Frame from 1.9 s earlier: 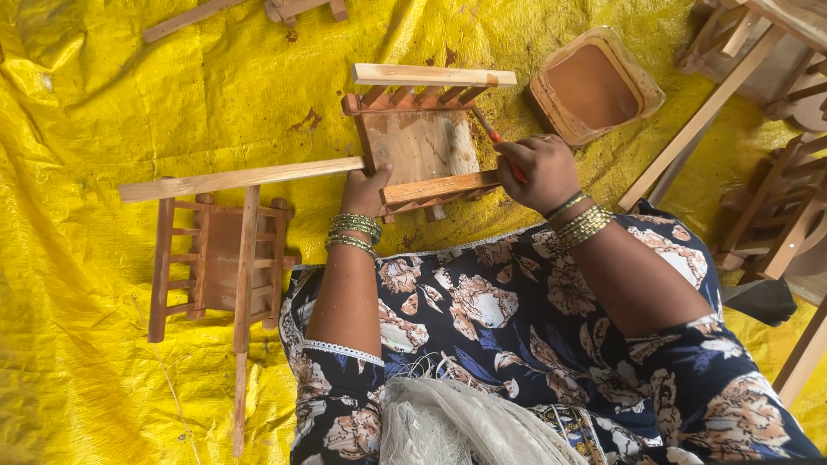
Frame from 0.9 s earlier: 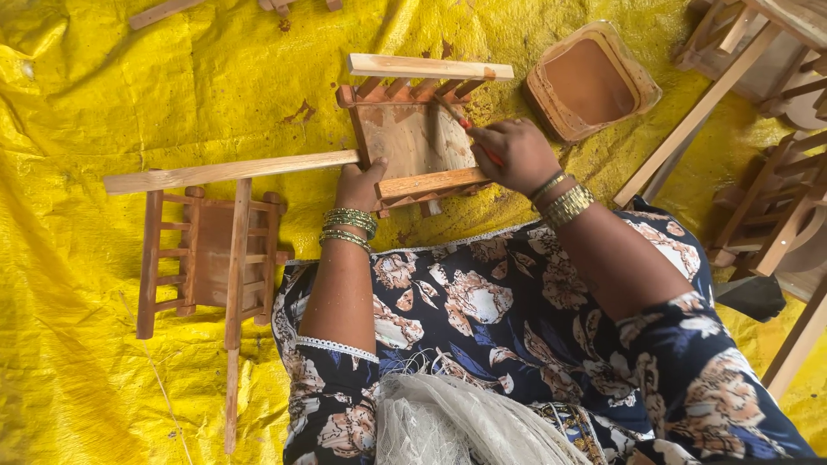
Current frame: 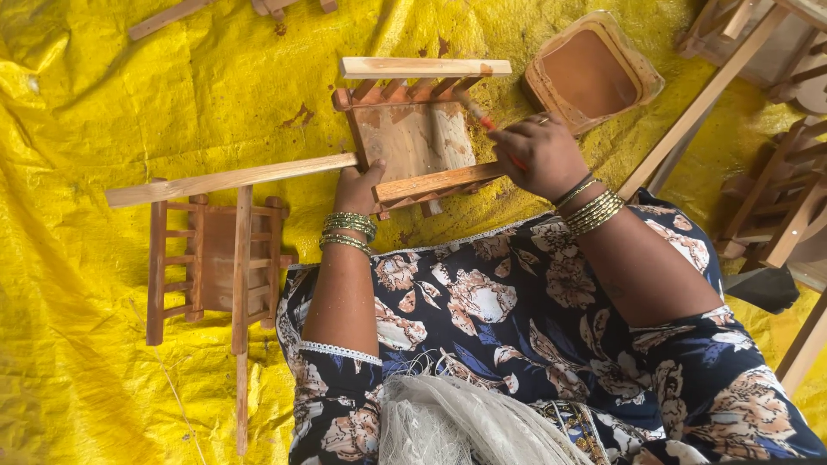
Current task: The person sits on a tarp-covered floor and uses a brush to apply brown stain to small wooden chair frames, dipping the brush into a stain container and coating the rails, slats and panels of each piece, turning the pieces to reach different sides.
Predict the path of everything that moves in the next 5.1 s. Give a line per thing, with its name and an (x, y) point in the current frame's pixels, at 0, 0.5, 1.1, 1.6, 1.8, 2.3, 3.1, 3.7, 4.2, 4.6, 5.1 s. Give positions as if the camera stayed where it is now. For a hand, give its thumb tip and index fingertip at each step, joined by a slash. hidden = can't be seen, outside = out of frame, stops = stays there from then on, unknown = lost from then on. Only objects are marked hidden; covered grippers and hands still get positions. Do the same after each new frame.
right hand: (498, 150)/(493, 136) (492, 150)/(488, 138) (487, 153)/(480, 134) (496, 147)/(491, 137) (485, 133)/(481, 120) (500, 133)/(490, 118) (498, 148)/(492, 132) (473, 154)/(468, 140) (473, 150)/(469, 136) (477, 139)/(477, 130) (476, 141)/(473, 129)

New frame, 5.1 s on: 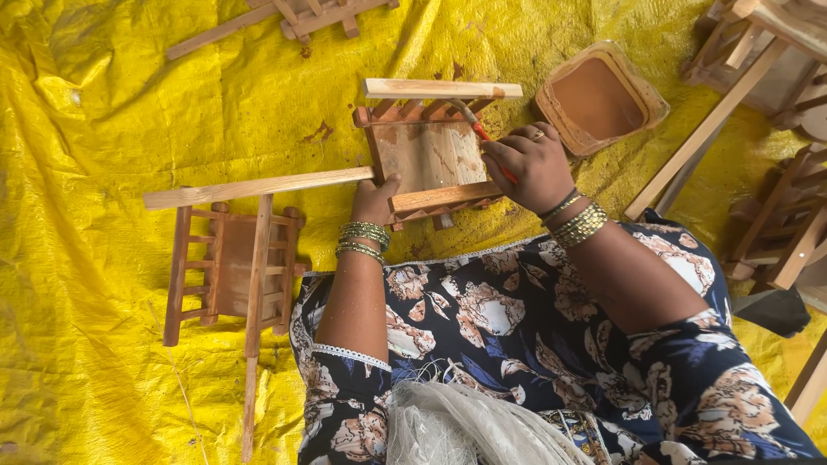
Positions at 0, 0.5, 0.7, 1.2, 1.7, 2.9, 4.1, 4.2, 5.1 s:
right hand: (488, 160)/(485, 149) (491, 161)/(490, 151) (481, 170)/(478, 162) (481, 167)/(480, 159) (479, 161)/(477, 153) (477, 160)/(478, 145) (493, 168)/(487, 151) (491, 166)/(486, 150) (464, 170)/(453, 155)

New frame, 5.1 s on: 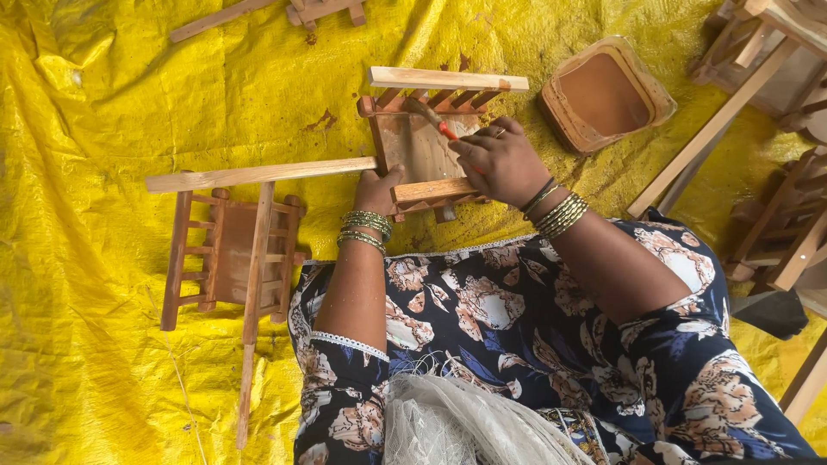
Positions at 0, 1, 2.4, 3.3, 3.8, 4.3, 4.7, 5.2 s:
right hand: (465, 160)/(454, 144) (465, 155)/(458, 145) (469, 158)/(464, 143) (474, 154)/(470, 142) (489, 150)/(486, 139) (471, 161)/(468, 145) (460, 172)/(455, 158) (463, 165)/(458, 150)

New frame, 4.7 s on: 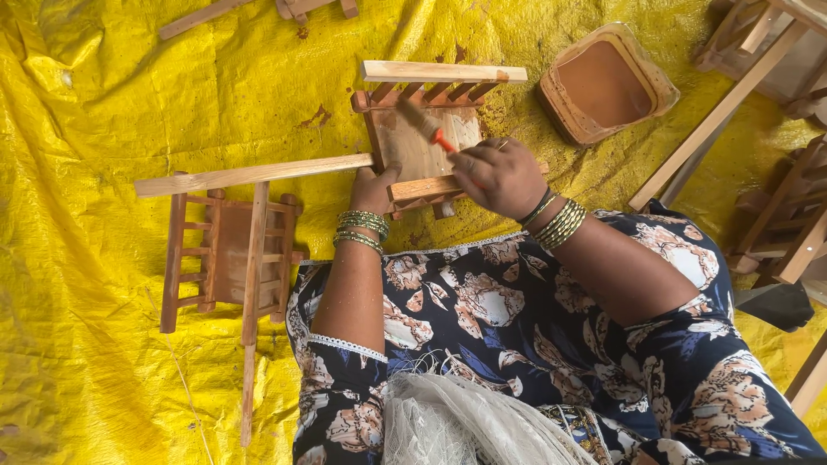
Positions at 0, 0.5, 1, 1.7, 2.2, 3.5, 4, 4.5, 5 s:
right hand: (459, 169)/(453, 154) (461, 161)/(456, 146) (452, 169)/(441, 152) (464, 151)/(460, 136) (465, 155)/(463, 141) (469, 163)/(465, 149) (461, 159)/(455, 142) (456, 150)/(443, 135) (491, 144)/(480, 135)

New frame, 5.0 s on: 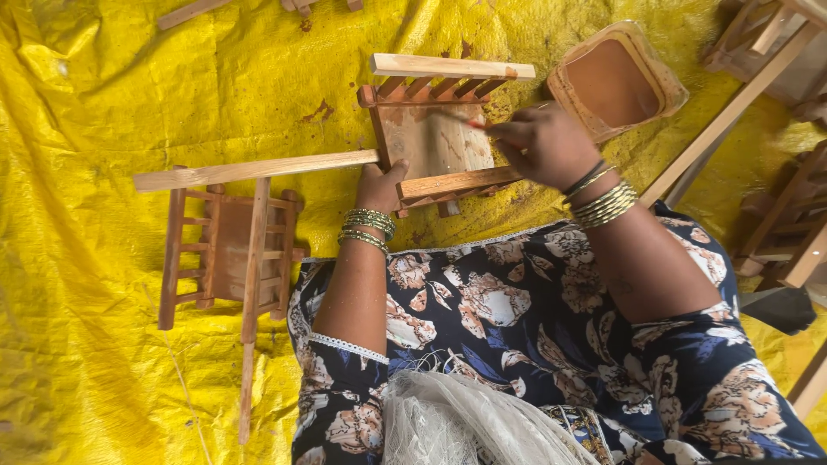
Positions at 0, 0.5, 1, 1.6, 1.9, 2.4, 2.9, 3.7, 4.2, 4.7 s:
right hand: (499, 142)/(488, 132) (506, 133)/(488, 122) (442, 157)/(423, 140) (411, 148)/(401, 142) (409, 143)/(408, 141) (417, 154)/(394, 141) (490, 132)/(482, 121) (500, 126)/(490, 119) (479, 141)/(472, 126) (495, 127)/(491, 121)

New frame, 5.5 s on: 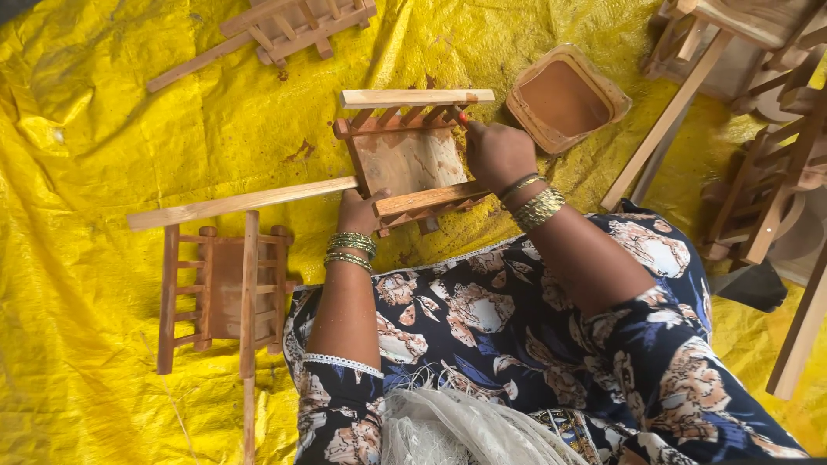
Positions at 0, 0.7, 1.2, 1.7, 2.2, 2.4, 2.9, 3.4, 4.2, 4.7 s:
left hand: (389, 190)/(374, 198) (400, 188)/(374, 175) (391, 193)/(379, 188) (372, 264)/(341, 255) (387, 271)/(359, 265) (392, 239)/(364, 234) (406, 200)/(373, 191) (398, 180)/(378, 166) (381, 175)/(362, 169) (380, 174)/(362, 174)
right hand: (472, 136)/(475, 139) (486, 144)/(479, 143) (594, 164)/(570, 151) (774, 346)/(742, 313) (791, 341)/(762, 303) (736, 264)/(710, 242) (640, 96)/(624, 94) (604, 82)/(604, 89) (614, 92)/(612, 93) (594, 104)/(593, 103)

